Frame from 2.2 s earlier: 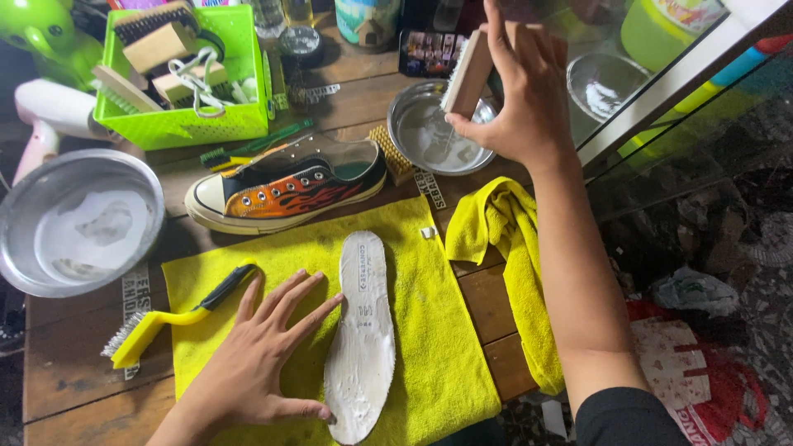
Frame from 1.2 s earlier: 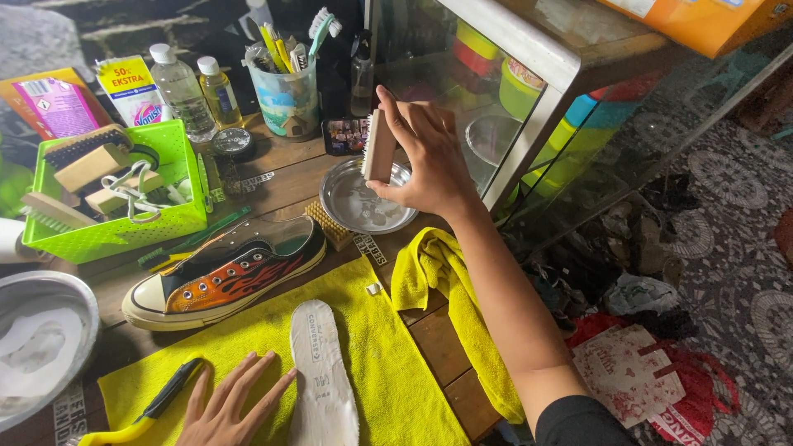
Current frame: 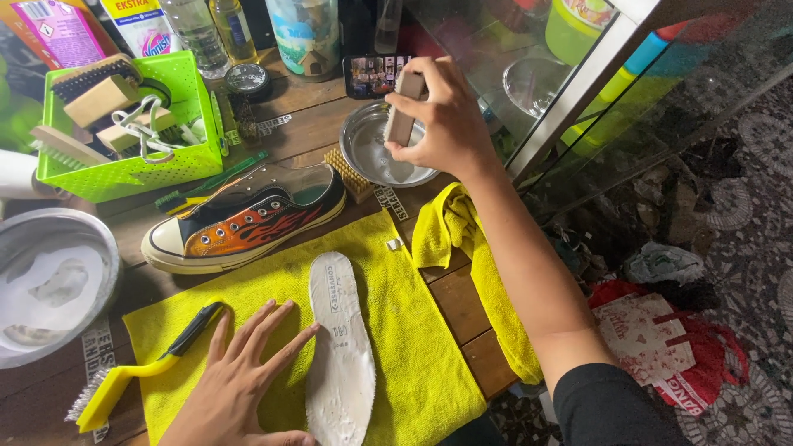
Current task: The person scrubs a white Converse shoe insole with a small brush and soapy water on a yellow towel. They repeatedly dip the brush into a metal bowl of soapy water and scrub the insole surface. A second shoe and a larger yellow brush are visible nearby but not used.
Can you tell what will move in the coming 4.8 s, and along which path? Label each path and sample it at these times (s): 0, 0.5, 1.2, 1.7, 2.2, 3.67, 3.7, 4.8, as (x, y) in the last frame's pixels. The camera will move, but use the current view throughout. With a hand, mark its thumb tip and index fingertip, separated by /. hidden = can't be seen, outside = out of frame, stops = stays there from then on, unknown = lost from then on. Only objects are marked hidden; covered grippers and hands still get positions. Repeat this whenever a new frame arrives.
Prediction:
small wooden brush with white bristles: (403, 109) (413, 126) (326, 388) (328, 364) (323, 423) (315, 427) (318, 418) (351, 322)
left hand: outside/(319, 327) outside/(311, 335) (308, 444)/(300, 327) outside/(299, 328) outside/(302, 327) (313, 437)/(288, 316) (313, 437)/(289, 317) (318, 439)/(307, 322)
right hand: (388, 142)/(391, 96) (442, 98)/(426, 108) (332, 438)/(315, 377) (319, 414)/(318, 354) outside/(311, 433) outside/(308, 421) outside/(305, 427) (347, 366)/(338, 320)

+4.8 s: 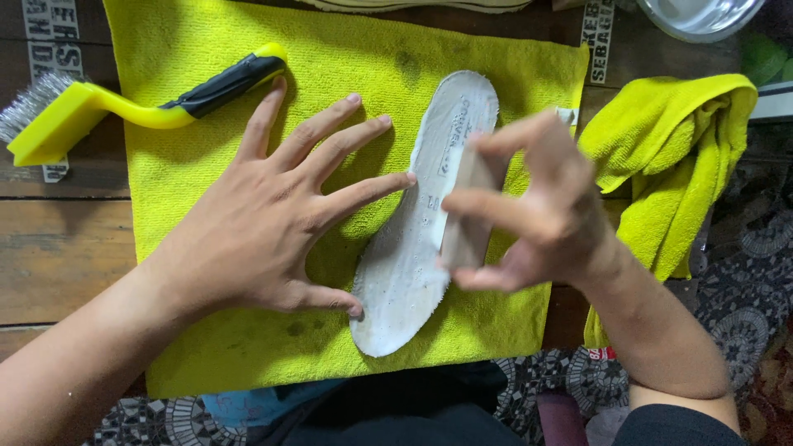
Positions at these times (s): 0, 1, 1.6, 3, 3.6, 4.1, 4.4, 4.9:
small wooden brush with white bristles: (468, 206) (478, 161) (478, 161) (477, 129) (428, 210) (475, 141) (441, 206) (426, 255)
left hand: (366, 325)/(416, 177) (368, 326)/(417, 177) (366, 325)/(416, 177) (368, 324)/(415, 177) (356, 330)/(405, 180) (358, 327)/(411, 182) (365, 330)/(414, 185) (350, 327)/(405, 182)
right hand: (435, 260)/(453, 194) (589, 154)/(577, 176) (452, 252)/(459, 102) (433, 195)/(464, 105) (405, 270)/(394, 189) (440, 211)/(460, 116) (414, 268)/(407, 188) (403, 305)/(407, 242)

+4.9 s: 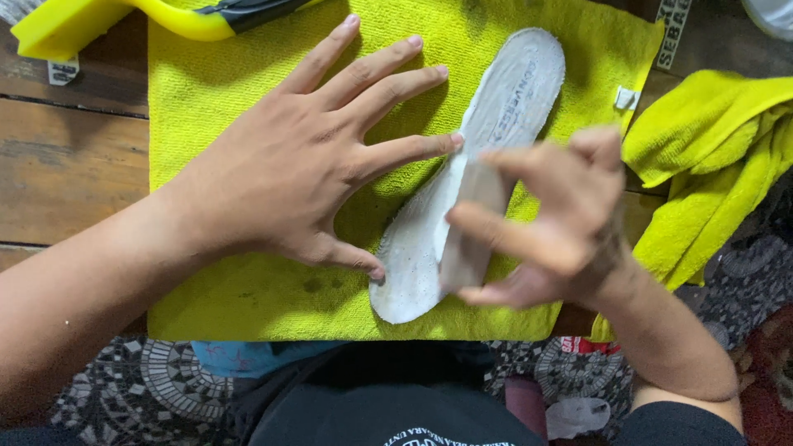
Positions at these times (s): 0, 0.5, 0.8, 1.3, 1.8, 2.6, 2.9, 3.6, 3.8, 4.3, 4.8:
small wooden brush with white bristles: (468, 225) (398, 314) (396, 318) (444, 240) (525, 131) (533, 112) (439, 244) (456, 227) (539, 90) (507, 169) (530, 125)
left hand: (375, 290)/(461, 142) (388, 281)/(462, 143) (389, 287)/(464, 147) (381, 295)/(478, 127) (387, 292)/(471, 115) (400, 288)/(461, 108) (399, 289)/(460, 105) (397, 289)/(461, 105) (400, 286)/(457, 106) (391, 286)/(463, 141) (394, 288)/(468, 163)
right hand: (435, 274)/(451, 209) (396, 359)/(375, 322) (396, 365)/(373, 325) (429, 280)/(422, 226) (478, 183)/(514, 106) (477, 171)/(524, 84) (415, 283)/(423, 229) (421, 297)/(435, 208) (475, 143)/(531, 55) (447, 218)/(493, 137) (489, 210)/(515, 91)

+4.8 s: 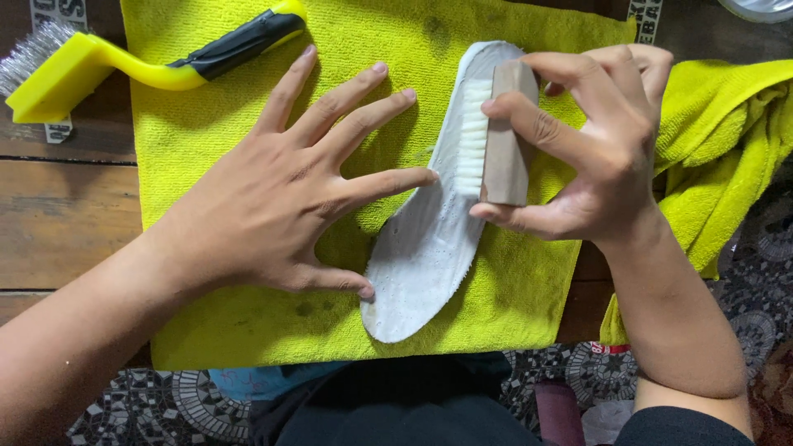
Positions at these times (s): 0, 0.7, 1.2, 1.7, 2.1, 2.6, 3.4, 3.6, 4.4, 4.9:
small wooden brush with white bristles: (498, 134) (486, 188) (417, 271) (410, 260) (393, 263) (396, 249) (401, 267) (388, 314) (381, 303) (411, 255)
left hand: (380, 306)/(440, 176) (364, 318)/(432, 172) (365, 316)/(430, 170) (361, 316)/(421, 169) (339, 297)/(418, 175) (337, 287)/(412, 174) (347, 286)/(418, 180) (355, 280)/(418, 180) (359, 286)/(420, 177) (355, 282)/(422, 173)
right hand: (467, 221)/(481, 101) (448, 260)/(463, 162) (384, 329)/(395, 253) (377, 320)/(389, 237) (357, 327)/(370, 239) (366, 312)/(376, 229) (391, 339)/(378, 249) (386, 374)/(363, 319) (369, 363)/(356, 300) (383, 320)/(389, 231)

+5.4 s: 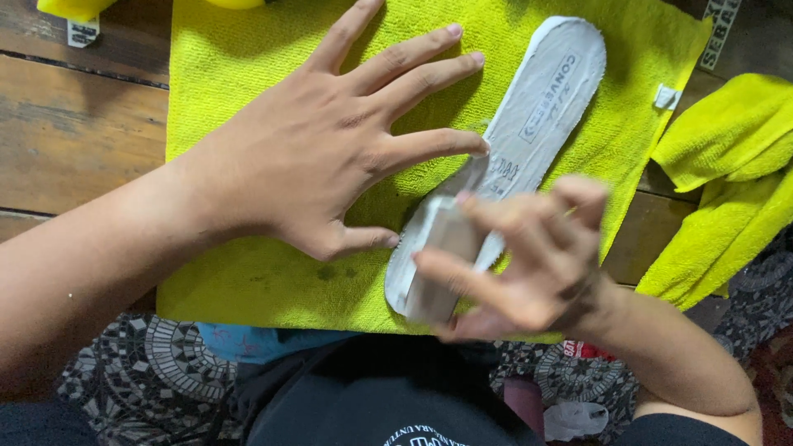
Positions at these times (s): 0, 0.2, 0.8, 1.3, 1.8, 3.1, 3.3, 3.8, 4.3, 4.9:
small wooden brush with white bristles: (442, 261) (436, 274) (520, 179) (555, 149) (560, 145) (557, 147) (560, 145) (555, 153) (450, 270) (512, 179)
left hand: (401, 253)/(484, 149) (399, 252)/(486, 148) (429, 275)/(490, 144) (407, 284)/(466, 148) (419, 242)/(416, 259) (424, 243)/(412, 247) (426, 244)/(411, 250) (419, 272)/(471, 180) (409, 285)/(465, 168) (404, 296)/(486, 142)
right hand: (433, 348)/(417, 251) (425, 352)/(404, 278) (481, 260)/(498, 156) (511, 229)/(539, 123) (518, 228)/(552, 118) (512, 230)/(552, 116) (517, 234)/(555, 115) (509, 238)/(570, 95) (431, 326)/(438, 242) (449, 249)/(491, 148)

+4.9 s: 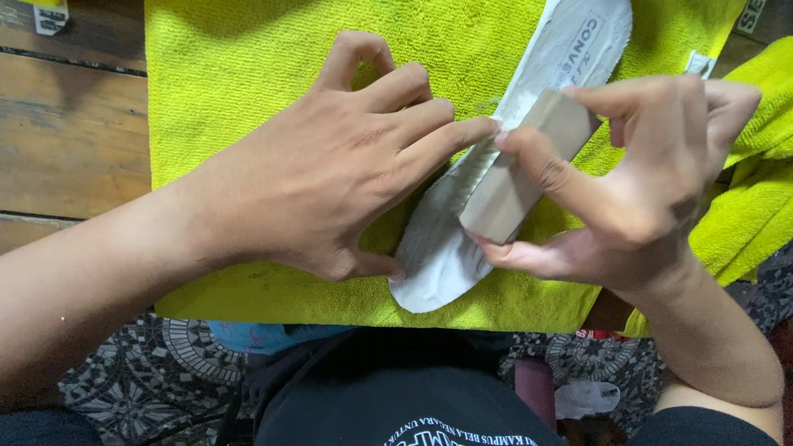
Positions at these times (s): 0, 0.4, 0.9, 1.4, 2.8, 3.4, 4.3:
small wooden brush with white bristles: (523, 166) (508, 185) (503, 208) (481, 235) (580, 166) (637, 97) (653, 71)
left hand: (408, 292)/(494, 125) (414, 291)/(491, 118) (412, 300)/(487, 119) (417, 288)/(496, 119) (406, 298)/(509, 128) (406, 296)/(511, 130) (408, 299)/(516, 129)
right hand: (454, 243)/(499, 131) (467, 272)/(488, 163) (453, 258)/(486, 187) (441, 285)/(447, 223) (549, 235)/(572, 152) (561, 169)/(644, 71) (580, 133)/(662, 55)

